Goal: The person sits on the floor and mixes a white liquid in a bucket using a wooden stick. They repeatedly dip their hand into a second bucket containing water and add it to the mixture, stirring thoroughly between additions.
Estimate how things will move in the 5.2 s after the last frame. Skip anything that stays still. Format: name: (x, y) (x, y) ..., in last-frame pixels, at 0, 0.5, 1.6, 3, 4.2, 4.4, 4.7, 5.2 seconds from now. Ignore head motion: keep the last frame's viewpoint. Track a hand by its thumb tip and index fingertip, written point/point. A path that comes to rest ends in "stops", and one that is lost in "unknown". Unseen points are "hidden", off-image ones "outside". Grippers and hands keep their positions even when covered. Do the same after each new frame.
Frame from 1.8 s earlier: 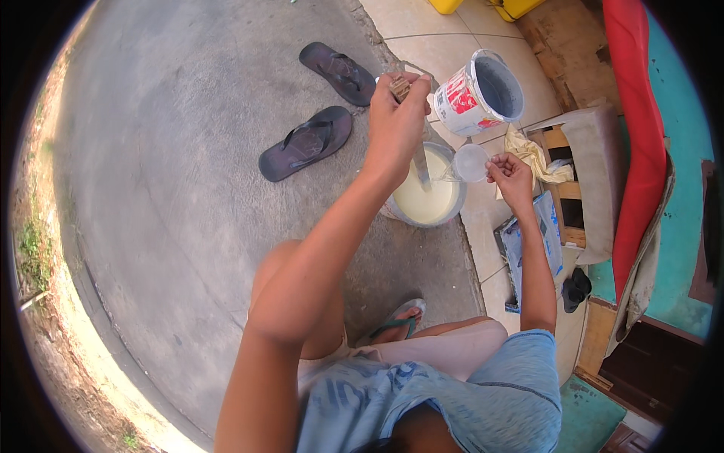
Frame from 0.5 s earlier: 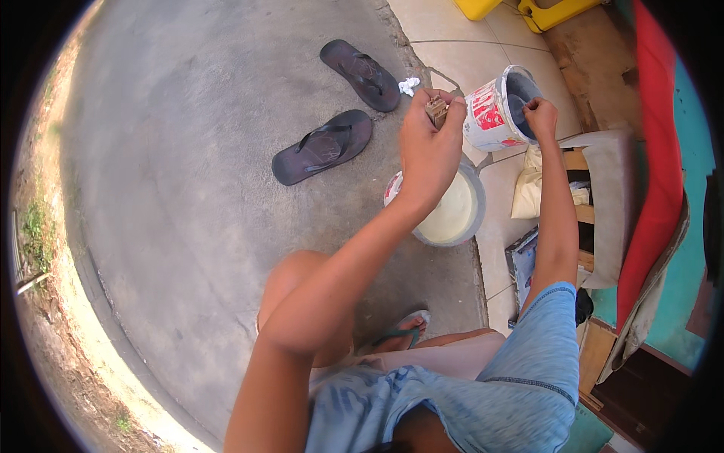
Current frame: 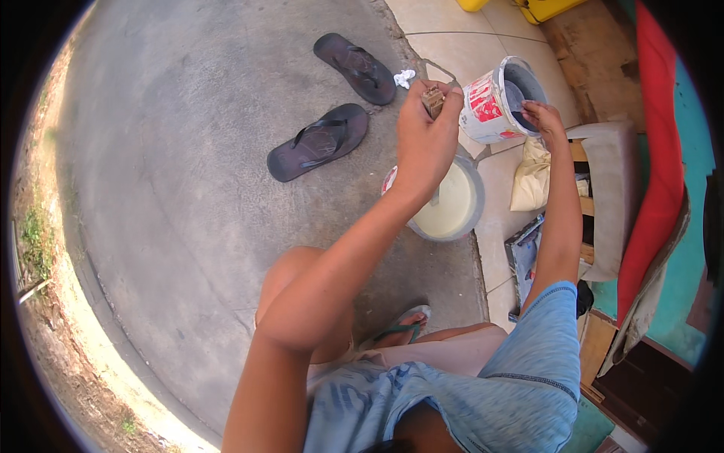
wooden stirring stick: (433, 105) (436, 104) (441, 109) (467, 205) (460, 200) (462, 223) (452, 204) (441, 216)
small clear plastic cup: (512, 97) (520, 141) (499, 170) hidden hidden hidden hidden hidden
left hand: (458, 90)/(453, 97) (465, 93)/(459, 100) (470, 98)/(465, 106) (546, 235)/(527, 232) (530, 253)/(528, 243) (529, 253)/(529, 250) (533, 252)/(525, 243) (528, 263)/(523, 252)
right hand: (523, 102)/(521, 101) (540, 148)/(538, 147) (515, 181)/(517, 180) (476, 193)/(483, 197) (467, 202)/(477, 209) (479, 209)/(488, 217) (463, 201)/(474, 209) (456, 205)/(468, 214)

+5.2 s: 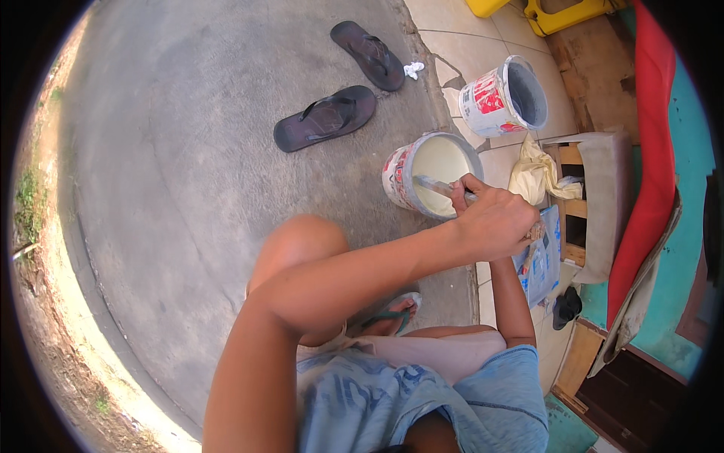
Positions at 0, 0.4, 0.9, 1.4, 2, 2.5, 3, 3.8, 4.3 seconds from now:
wooden stirring stick: (446, 190) (454, 207) (461, 205) (463, 205) (455, 208) (454, 207) (454, 205) (463, 179) (468, 175)
left hand: (529, 239)/(524, 229) (536, 233)/(526, 229) (536, 235)/(528, 229) (530, 240)/(531, 230) (533, 241)/(533, 229) (534, 237)/(529, 228) (534, 232)/(530, 222) (529, 230)/(527, 220) (536, 226)/(534, 213)
right hand: (460, 182)/(471, 192) (478, 195)/(488, 205) (483, 193)/(492, 203) (485, 192)/(494, 202) (475, 193)/(483, 202) (476, 193)/(484, 199) (478, 191)/(487, 193) (478, 188)/(487, 184) (478, 178)/(488, 171)

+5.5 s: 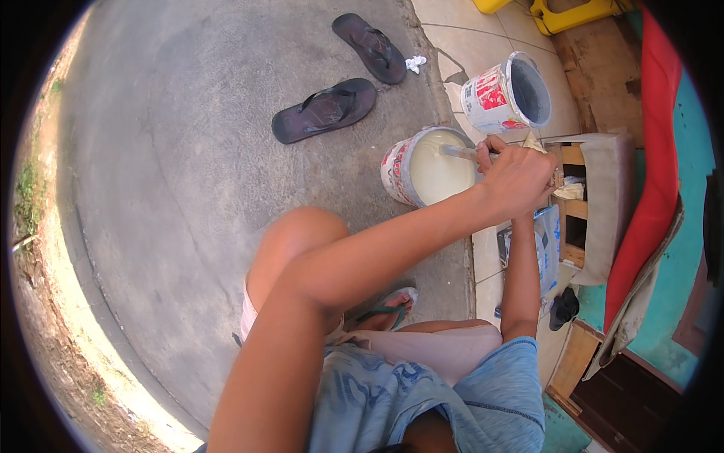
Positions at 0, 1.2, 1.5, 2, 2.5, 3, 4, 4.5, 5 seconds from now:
wooden stirring stick: (468, 155) (529, 160) (530, 184) (527, 173) (529, 174) (529, 162) (468, 171) (466, 169) (482, 186)
left hand: (544, 184)/(537, 173) (545, 176)/(522, 166) (538, 197)/(514, 188) (533, 183)/(509, 171) (534, 186)/(517, 172) (534, 173)/(517, 163) (526, 216)/(528, 203) (523, 219)/(523, 204) (543, 259)/(566, 210)
right hand: (473, 158)/(484, 140) (474, 161)/(486, 136) (459, 192)/(465, 162) (455, 170)/(464, 140) (461, 158)/(469, 139) (462, 150)/(469, 137) (488, 178)/(493, 178) (489, 177)/(493, 181) (490, 184)/(492, 194)

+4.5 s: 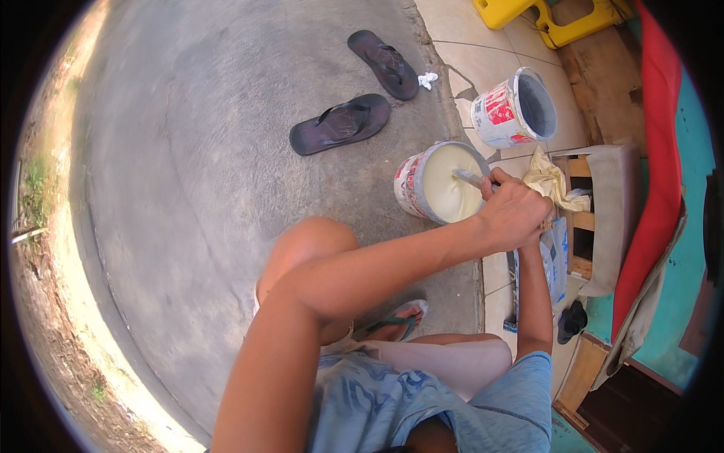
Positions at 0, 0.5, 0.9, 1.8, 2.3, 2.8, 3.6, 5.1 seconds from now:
wooden stirring stick: (476, 181) (491, 198) (514, 210) (512, 221) (503, 224) (555, 235) (566, 233) (499, 202)
left hand: (530, 229)/(530, 214) (549, 266)/(571, 218) (510, 285)/(524, 275) (411, 253)/(385, 251) (281, 178)/(301, 189) (414, 78)/(384, 67) (388, 93)/(358, 90) (417, 109)/(390, 99)
right hand: (497, 189)/(501, 194) (498, 196)/(501, 206) (502, 198)/(503, 211) (498, 207)/(500, 219) (520, 220)/(509, 224) (597, 264)/(585, 260) (610, 262)/(600, 260) (487, 187)/(487, 199)

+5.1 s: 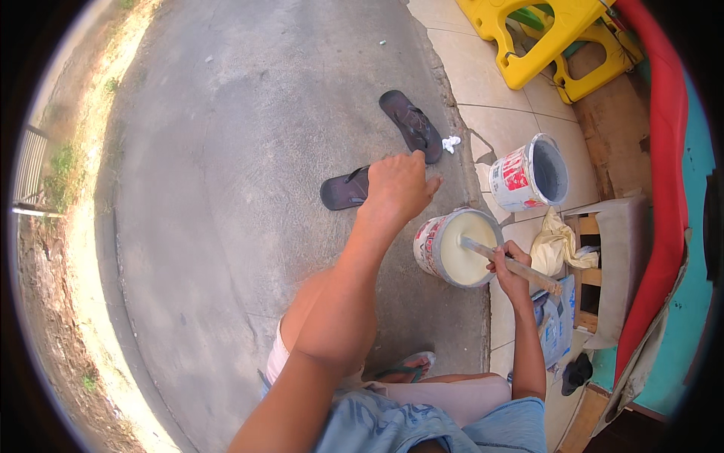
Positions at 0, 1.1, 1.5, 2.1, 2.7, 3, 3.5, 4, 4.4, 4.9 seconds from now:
wooden stirring stick: (507, 263) (519, 242) (508, 272) (506, 272) (503, 273) (517, 275) (520, 275) (516, 277) stops
left hand: (435, 181)/(412, 169) (439, 184)/(420, 166) (441, 186)/(423, 169) (446, 189)/(426, 173) (407, 92)/(409, 108) (421, 172)/(402, 152) (427, 184)/(406, 159) (424, 184)/(400, 167) (431, 187)/(411, 166) (434, 146)/(426, 147)
right hand: (496, 249)/(496, 261) (504, 230)/(505, 240) (487, 257)/(488, 269) (490, 255)/(488, 268) (489, 255)/(489, 267) (500, 259)/(500, 274) (502, 259)/(502, 272) (498, 261)/(499, 271) (506, 256)/(505, 268) (546, 284)/(536, 284)

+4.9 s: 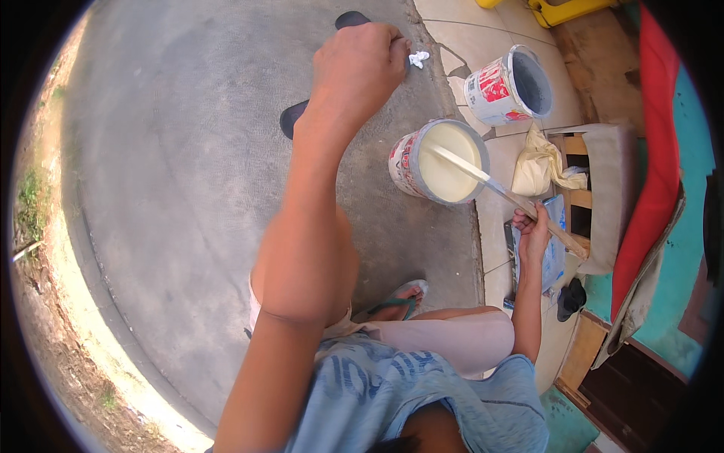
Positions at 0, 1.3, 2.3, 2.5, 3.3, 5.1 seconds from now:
wooden stirring stick: (505, 193) (563, 218) (511, 196) (522, 174) (494, 147) (465, 100)
left hand: (404, 42)/(395, 47) (381, 2)/(367, 22) (395, 17)/(382, 29) (404, 25)/(391, 27) (496, 162)/(514, 117) (467, 83)/(447, 76)
right hand: (540, 204)/(529, 204) (609, 251)/(599, 247) (493, 177)/(495, 191) (497, 155)/(497, 168) (460, 146)/(469, 143) (526, 91)/(526, 93)

